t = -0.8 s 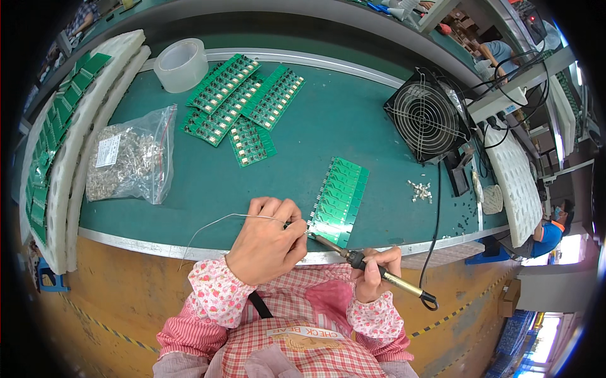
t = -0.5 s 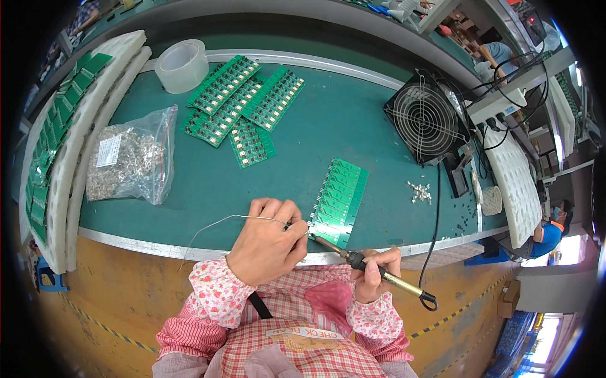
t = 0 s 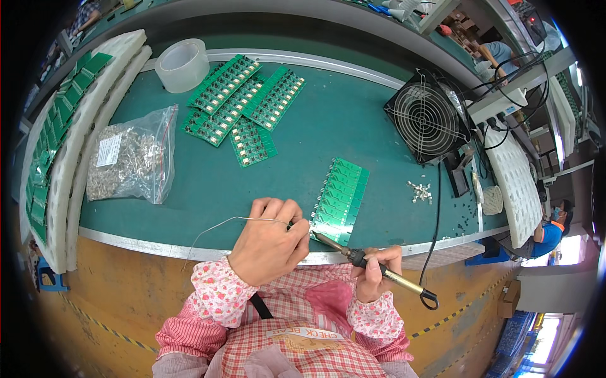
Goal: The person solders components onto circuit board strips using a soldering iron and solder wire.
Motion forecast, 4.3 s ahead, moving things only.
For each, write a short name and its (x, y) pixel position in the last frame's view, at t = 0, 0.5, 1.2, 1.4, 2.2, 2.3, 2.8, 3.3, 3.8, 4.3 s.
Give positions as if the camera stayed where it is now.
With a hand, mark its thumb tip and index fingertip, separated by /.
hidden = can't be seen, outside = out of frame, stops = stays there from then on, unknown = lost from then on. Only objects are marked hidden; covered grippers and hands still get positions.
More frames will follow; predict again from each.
soldering iron: (368, 264) (368, 265) (370, 266) (368, 266) (364, 272) (363, 272) (377, 281) (340, 276) (374, 174) (402, 200)
thin solder wire: (238, 217) (241, 220) (237, 227) (239, 226) (242, 229) (243, 230) (243, 242) (268, 276) (225, 250) (224, 211)
left hand: (301, 239)/(299, 233) (302, 239)/(299, 233) (299, 245)/(296, 237) (299, 244)/(297, 237) (300, 241)/(296, 237) (300, 241)/(296, 237) (291, 248)/(286, 241) (312, 283)/(312, 278) (269, 257)/(262, 268) (258, 202)/(269, 218)
right hand: (370, 258)/(374, 256) (369, 259)/(371, 259) (373, 260)/(375, 258) (369, 261)/(372, 259) (365, 266)/(369, 264) (364, 267)/(368, 265) (377, 278)/(382, 272) (321, 283)/(325, 272) (362, 183)/(368, 169) (388, 191)/(394, 179)

